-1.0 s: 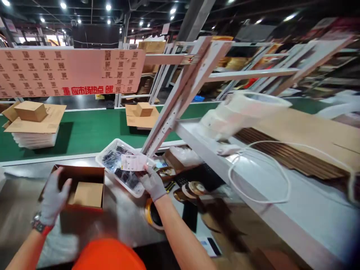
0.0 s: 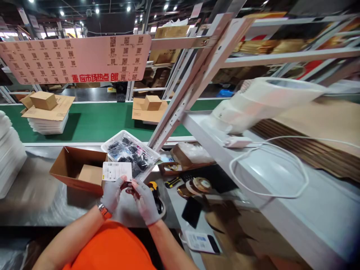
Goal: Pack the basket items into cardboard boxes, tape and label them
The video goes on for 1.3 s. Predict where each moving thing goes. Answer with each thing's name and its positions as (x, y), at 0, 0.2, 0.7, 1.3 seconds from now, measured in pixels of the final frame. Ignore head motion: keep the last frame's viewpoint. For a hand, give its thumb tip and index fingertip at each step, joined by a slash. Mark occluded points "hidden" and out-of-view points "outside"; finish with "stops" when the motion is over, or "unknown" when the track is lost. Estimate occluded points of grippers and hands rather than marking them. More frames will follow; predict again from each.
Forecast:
white printed shipping label: (117, 172) (116, 172) (115, 172) (131, 170)
left hand: (125, 175)/(120, 166) (125, 176)/(119, 166) (124, 175)/(121, 169) (133, 179)/(135, 178)

